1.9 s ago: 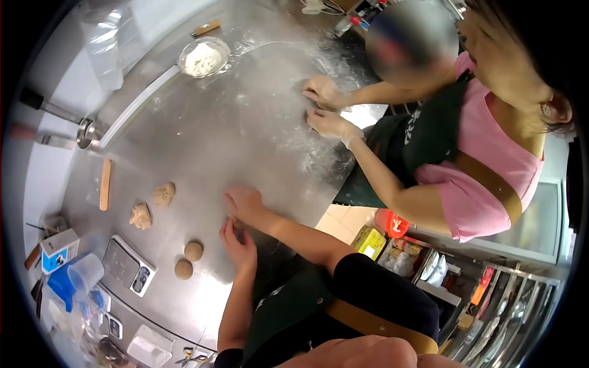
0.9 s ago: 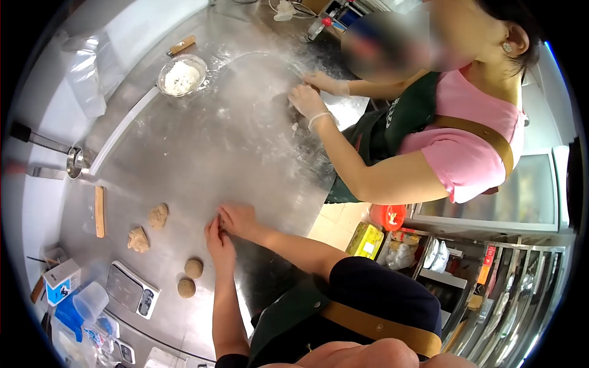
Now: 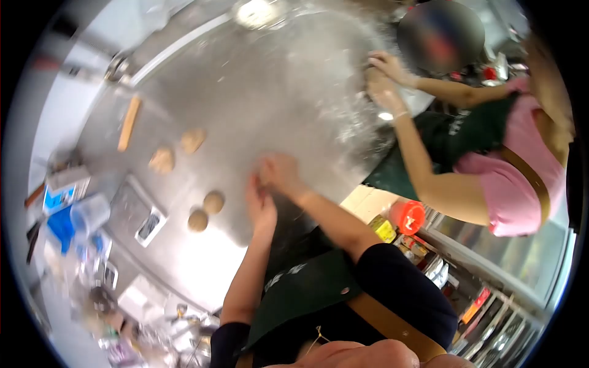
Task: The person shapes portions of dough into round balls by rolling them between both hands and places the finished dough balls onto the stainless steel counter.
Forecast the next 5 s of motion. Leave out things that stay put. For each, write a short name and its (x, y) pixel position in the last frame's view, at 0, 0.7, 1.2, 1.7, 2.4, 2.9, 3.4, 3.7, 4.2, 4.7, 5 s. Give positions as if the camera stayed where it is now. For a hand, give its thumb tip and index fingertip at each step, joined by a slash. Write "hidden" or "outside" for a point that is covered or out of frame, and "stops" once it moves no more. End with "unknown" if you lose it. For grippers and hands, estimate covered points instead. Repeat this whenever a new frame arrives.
light brown dough ball: hidden (274, 178) (280, 179) (276, 176) (274, 174) (278, 175) (284, 189) (271, 178) (270, 180) (276, 181) (274, 184)
left hand: (265, 193)/(251, 173) (272, 193)/(261, 171) (279, 193)/(269, 170) (281, 196)/(262, 173) (287, 203)/(266, 177) (289, 206)/(274, 177) (286, 206)/(273, 179) (277, 201)/(262, 174) (278, 202)/(262, 175) (277, 204)/(265, 175) (273, 204)/(262, 177)
right hand: (261, 162)/(261, 160) (275, 153)/(275, 152) (285, 158)/(285, 155) (280, 145)/(280, 144) (274, 155)/(274, 154) (280, 154)/(280, 152) (285, 164)/(284, 161) (272, 153)/(272, 150) (271, 159)/(272, 157) (276, 157)/(277, 157) (276, 162)/(277, 159)

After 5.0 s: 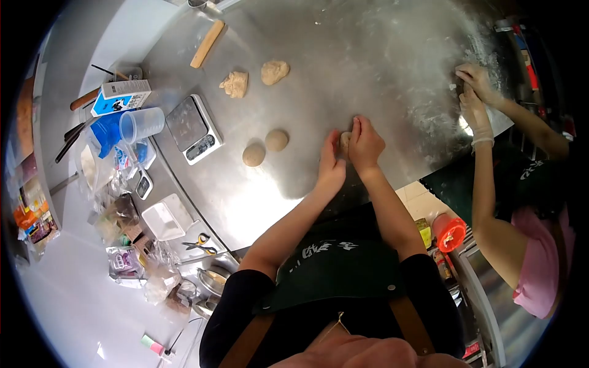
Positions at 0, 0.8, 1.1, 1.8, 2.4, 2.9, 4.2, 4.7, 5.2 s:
light brown dough ball: (346, 143) (343, 136) (343, 139) (342, 144) (347, 154) (348, 150) (350, 153) (352, 156) (341, 143)
left hand: (338, 163)/(336, 131) (342, 164)/(337, 131) (343, 165)/(333, 133) (337, 162)/(332, 132) (340, 175)/(337, 144) (346, 175)/(341, 142) (343, 176)/(340, 145) (347, 186)/(344, 156) (333, 169)/(326, 138)
right hand: (356, 120)/(357, 118) (352, 112)/(353, 110) (345, 109)/(346, 109) (351, 116)/(353, 115) (356, 125)/(356, 124) (358, 120)/(358, 118) (360, 126)/(360, 123) (361, 132)/(362, 129) (348, 115)/(350, 113)

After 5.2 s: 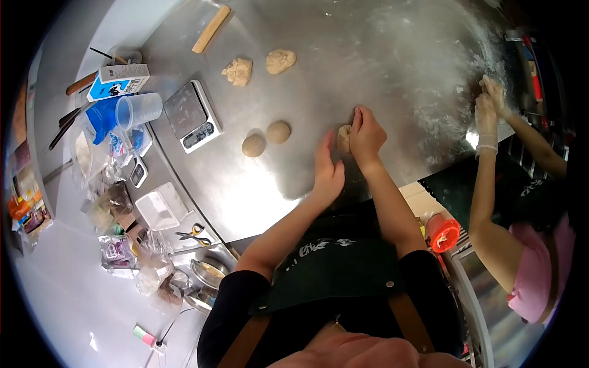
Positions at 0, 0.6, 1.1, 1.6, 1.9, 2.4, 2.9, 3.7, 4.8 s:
light brown dough ball: (345, 138) (347, 145) (351, 157) (352, 162) (357, 171) (339, 139) (342, 148) (349, 161) (334, 146)
left hand: (335, 164)/(331, 132) (341, 162)/(339, 131) (343, 173)/(343, 142) (345, 186)/(346, 155) (350, 189)/(352, 159) (340, 163)/(333, 131) (340, 170)/(338, 139) (343, 182)/(342, 152) (328, 163)/(323, 133)
right hand: (354, 110)/(356, 108) (361, 115)/(362, 113) (364, 125)/(363, 122) (364, 134)/(365, 131) (372, 147)/(373, 143) (348, 108)/(350, 107) (352, 116)/(353, 113) (360, 129)/(362, 125) (345, 115)/(345, 114)

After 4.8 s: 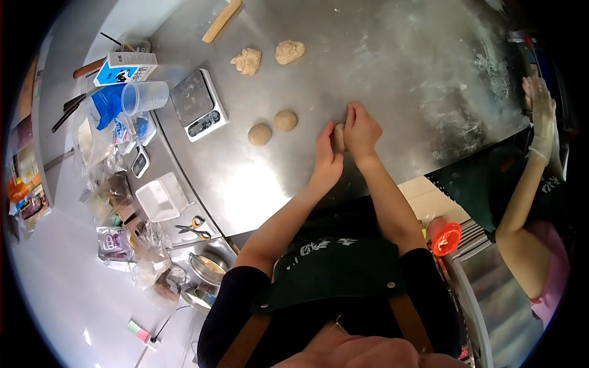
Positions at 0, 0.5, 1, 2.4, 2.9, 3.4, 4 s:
light brown dough ball: (341, 137) (345, 145) (350, 154) (395, 177) (395, 224) (418, 240) (422, 256)
left hand: (334, 154)/(330, 123) (338, 160)/(337, 130) (341, 170)/(342, 139) (362, 197)/(367, 120) (384, 243)/(396, 163) (387, 270)/(413, 183) (382, 247)/(414, 193)
right hand: (352, 106)/(352, 106) (357, 116)/(359, 113) (361, 126)/(362, 122) (382, 212)/(417, 118) (392, 232)/(383, 191) (394, 257)/(397, 215) (432, 297)/(435, 256)

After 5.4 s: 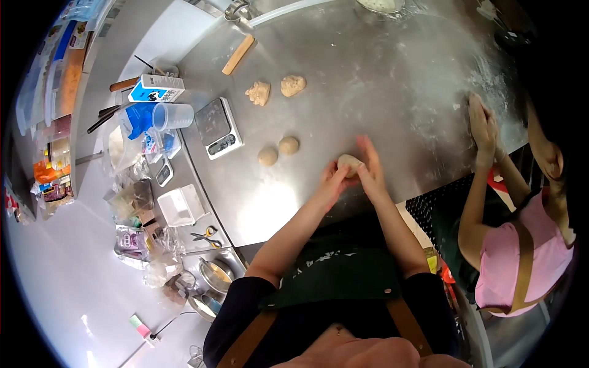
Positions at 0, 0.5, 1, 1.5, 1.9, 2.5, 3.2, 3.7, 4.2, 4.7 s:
light brown dough ball: (349, 166) (343, 140) (343, 135) (342, 137) (336, 143) stops
left hand: (346, 163)/(352, 156) (348, 153)/(339, 123) (332, 132)/(333, 113) (337, 149)/(336, 131) (329, 154)/(332, 140) (326, 152)/(332, 135) (327, 147)/(328, 129) (332, 153)/(334, 133) (331, 151)/(330, 131) unknown
right hand: (358, 158)/(359, 140) (351, 146)/(353, 129) (353, 143)/(361, 119) (346, 135)/(349, 114) (337, 147)/(342, 119) (345, 148)/(352, 122) (357, 133)/(355, 123) (339, 150)/(346, 121) (345, 136)/(348, 115) (343, 151)/(350, 125)

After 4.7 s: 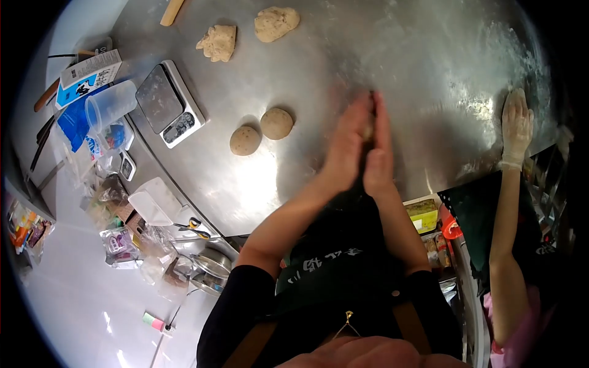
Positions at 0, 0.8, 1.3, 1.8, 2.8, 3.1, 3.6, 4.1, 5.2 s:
light brown dough ball: (368, 129) (372, 131) (371, 131) (362, 121) (361, 127) (361, 130) (364, 131) (362, 133) (361, 140)
right hand: (375, 149)/(382, 96) (389, 151)/(392, 89) (379, 156)/(382, 96) (370, 124)/(376, 78) (384, 138)/(379, 87) unknown

